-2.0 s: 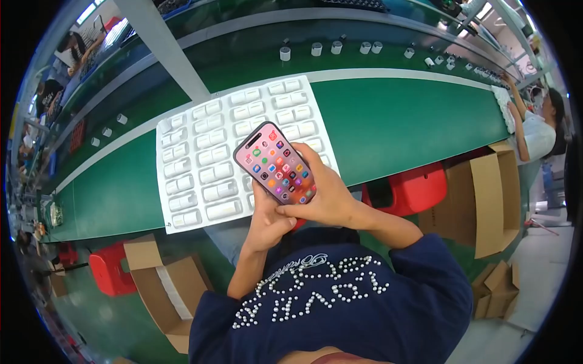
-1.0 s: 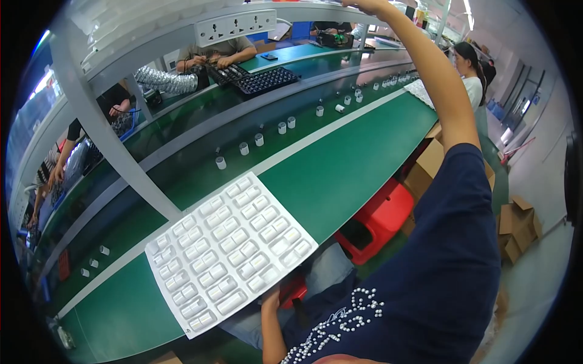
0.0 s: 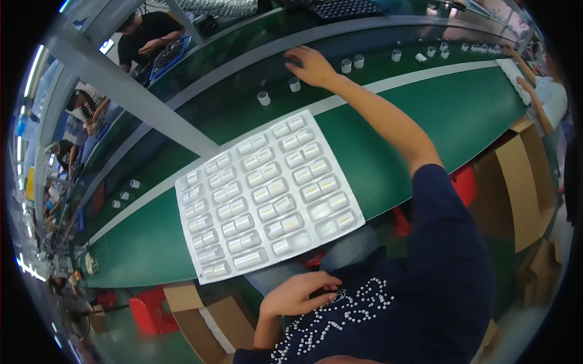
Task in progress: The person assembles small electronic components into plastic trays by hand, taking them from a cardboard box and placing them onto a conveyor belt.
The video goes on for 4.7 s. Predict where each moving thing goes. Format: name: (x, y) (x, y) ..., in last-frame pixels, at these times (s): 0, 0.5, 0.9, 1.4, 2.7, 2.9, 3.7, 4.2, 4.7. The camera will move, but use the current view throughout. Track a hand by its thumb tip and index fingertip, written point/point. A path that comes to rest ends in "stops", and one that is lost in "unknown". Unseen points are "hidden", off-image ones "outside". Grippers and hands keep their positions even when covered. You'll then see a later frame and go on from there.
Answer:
white cylindrical housing: hidden hidden (283, 219) (276, 219) (231, 91) (251, 86) (223, 101) stops
gray electronic insert: hidden hidden (289, 133) (281, 207) (233, 82) (249, 79) (221, 98) stops
white cylindrical housing: hidden hidden hidden hidden hidden hidden (272, 218) (291, 210) (293, 210)
gray electronic insert: hidden hidden hidden hidden hidden hidden (289, 55) (275, 209) (268, 204)
left hand: (333, 294)/(338, 281) (293, 234)/(290, 217) (266, 221)/(275, 203) (264, 227)/(266, 206) (279, 236)/(258, 211) (285, 263)/(281, 246) (237, 222)/(240, 207) (255, 215)/(255, 199) (255, 217)/(254, 203)
right hand: (288, 67)/(287, 55) (246, 79)/(253, 78) (308, 117)/(290, 121) (291, 204)/(275, 186) (249, 88)/(244, 73) (259, 85)/(251, 72) (291, 54)/(283, 55) (283, 215)/(262, 199) (276, 209)/(254, 192)

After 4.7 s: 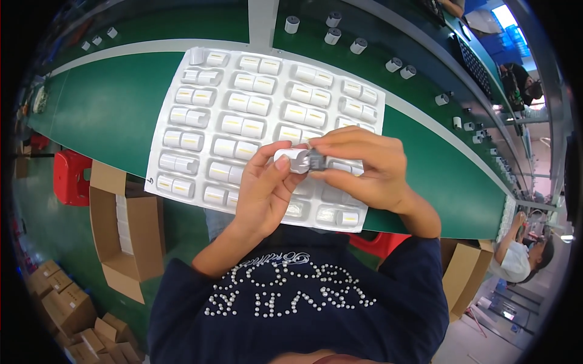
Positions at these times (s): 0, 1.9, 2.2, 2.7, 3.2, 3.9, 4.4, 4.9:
white cylindrical housing: (291, 161) (369, 31) stops
gray electronic insert: (314, 161) (372, 28) stops
white cylindrical housing: hidden (224, 199) (218, 204) (276, 170) (291, 171) (405, 54) (372, 46) (372, 46)
gray electronic insert: hidden hidden (439, 64) (311, 170) (297, 182) (414, 55) (376, 42) (376, 42)
white cylindrical housing: hidden hidden hidden hidden hidden hidden (263, 193) (274, 162)
left hand: (281, 161)/(286, 142) (222, 217)/(233, 199) (227, 212)/(230, 197) (273, 180)/(276, 152) (304, 190)/(302, 146) (278, 197)/(288, 175) (278, 206)/(283, 184) (256, 160)/(273, 140)
right hand: (325, 175)/(323, 144) (442, 74)/(442, 70) (445, 66)/(433, 54) (318, 189)/(316, 152) (312, 197)/(315, 181) (407, 56)/(416, 46) (449, 86)/(451, 73) (431, 61)/(430, 60)

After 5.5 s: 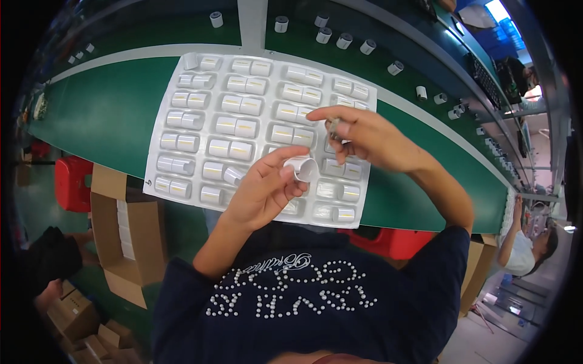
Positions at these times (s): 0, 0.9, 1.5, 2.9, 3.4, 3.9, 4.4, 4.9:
white cylindrical housing: (302, 168) (295, 172) (405, 47) (391, 48) stops
gray electronic insert: (334, 127) (314, 176) (415, 48) (394, 44) stops
white cylindrical housing: hidden hidden hidden (277, 144) (283, 173) (291, 161) (303, 133) (391, 54)
gray electronic insert: hidden hidden hidden (435, 54) (315, 167) (306, 170) (373, 79) (394, 50)
left hand: (288, 168)/(306, 154) (305, 178)/(309, 161) (239, 190)/(241, 158) (257, 144)/(270, 123) (289, 189)/(286, 151) (300, 186)/(287, 131) (298, 179)/(280, 129) (226, 218)/(238, 198)
right hand: (335, 130)/(316, 128) (323, 191)/(321, 168) (411, 49)/(422, 41) (449, 52)/(432, 32) (323, 188)/(317, 154) (315, 187)/(307, 162) (319, 155)/(312, 142) (408, 53)/(410, 43)

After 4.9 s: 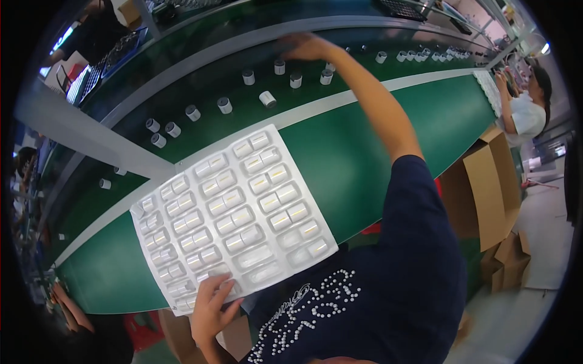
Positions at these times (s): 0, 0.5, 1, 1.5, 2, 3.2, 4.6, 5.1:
white cylindrical housing: hidden (214, 289) (232, 231) (235, 242) (236, 243) (241, 242) (301, 101) (301, 101)
gray electronic insert: hidden hidden (286, 115) (249, 225) (255, 230) (257, 238) (301, 96) (301, 96)
white cylindrical housing: hidden hidden hidden hidden hidden hidden (227, 253) (241, 238)
left hand: (239, 300)/(234, 284) (214, 299)/(190, 275) (220, 241)/(225, 221) (226, 252)/(224, 235) (232, 255)/(224, 237) (245, 248)/(235, 229) (216, 260)/(207, 238) (223, 251)/(227, 229)
right hand: (286, 53)/(282, 41) (345, 48)/(349, 42) (276, 101)/(269, 123) (239, 227)/(232, 231) (261, 245)/(233, 228) (263, 247)/(248, 238) (341, 57)/(332, 50) (310, 49)/(303, 44)

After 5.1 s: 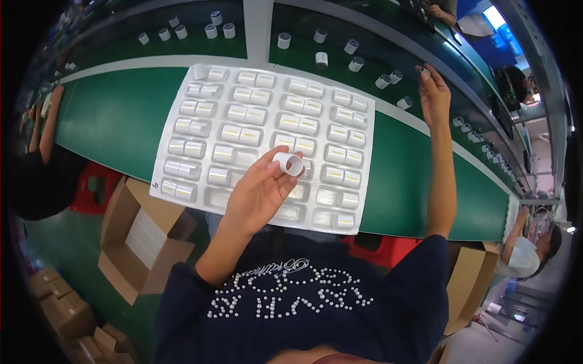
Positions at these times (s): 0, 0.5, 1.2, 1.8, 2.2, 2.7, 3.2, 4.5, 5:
white cylindrical housing: (289, 164) (286, 172) (296, 185) (300, 179) (290, 168) (404, 97) (395, 90) stops
gray electronic insert: (424, 74) (334, 147) (311, 186) (303, 191) (371, 132) (411, 96) (399, 86) stops
white cylindrical housing: hidden hidden hidden hidden hidden hidden (270, 190) (309, 177) (312, 163)
left hand: (271, 162)/(284, 147) (292, 181)/(292, 151) (301, 194)/(297, 157) (315, 200)/(301, 151) (298, 197)/(285, 154) (221, 181)/(210, 169) (284, 201)/(280, 168) (301, 193)/(306, 166) (308, 179)/(311, 154)
right hand: (428, 74)/(423, 65) (338, 162)/(327, 133) (324, 197)/(313, 177) (316, 199)/(307, 183) (312, 187)/(302, 174) (404, 99)/(410, 89) (453, 92)/(458, 90) (472, 104)/(467, 99) (442, 99)/(428, 79)

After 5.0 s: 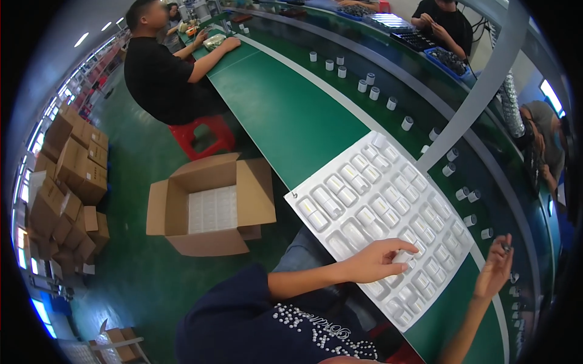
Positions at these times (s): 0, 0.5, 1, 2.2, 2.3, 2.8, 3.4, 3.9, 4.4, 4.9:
white cylindrical housing: (402, 259) (411, 269) (399, 268) (385, 263) (386, 263) hidden hidden (477, 233) stops
gray electronic insert: (506, 247) (438, 261) (412, 278) hidden hidden hidden (468, 233) (482, 231) stops
left hand: (404, 269)/(415, 253) (414, 263)/(422, 258) (409, 277)/(415, 270) (392, 272)/(395, 253) (393, 272)/(394, 253) (392, 265)/(395, 251) (396, 282)/(403, 258) (343, 230)/(358, 208) (341, 223)/(355, 207) (371, 246)/(381, 226)
right hand: (514, 254)/(512, 235) (439, 261)/(442, 243) (409, 290)/(416, 272) (391, 285)/(393, 272) (390, 284)/(395, 274) (385, 282)/(394, 274) (460, 243)/(469, 231) (510, 240)/(516, 234) (517, 288)/(521, 287) (535, 274)/(535, 270)

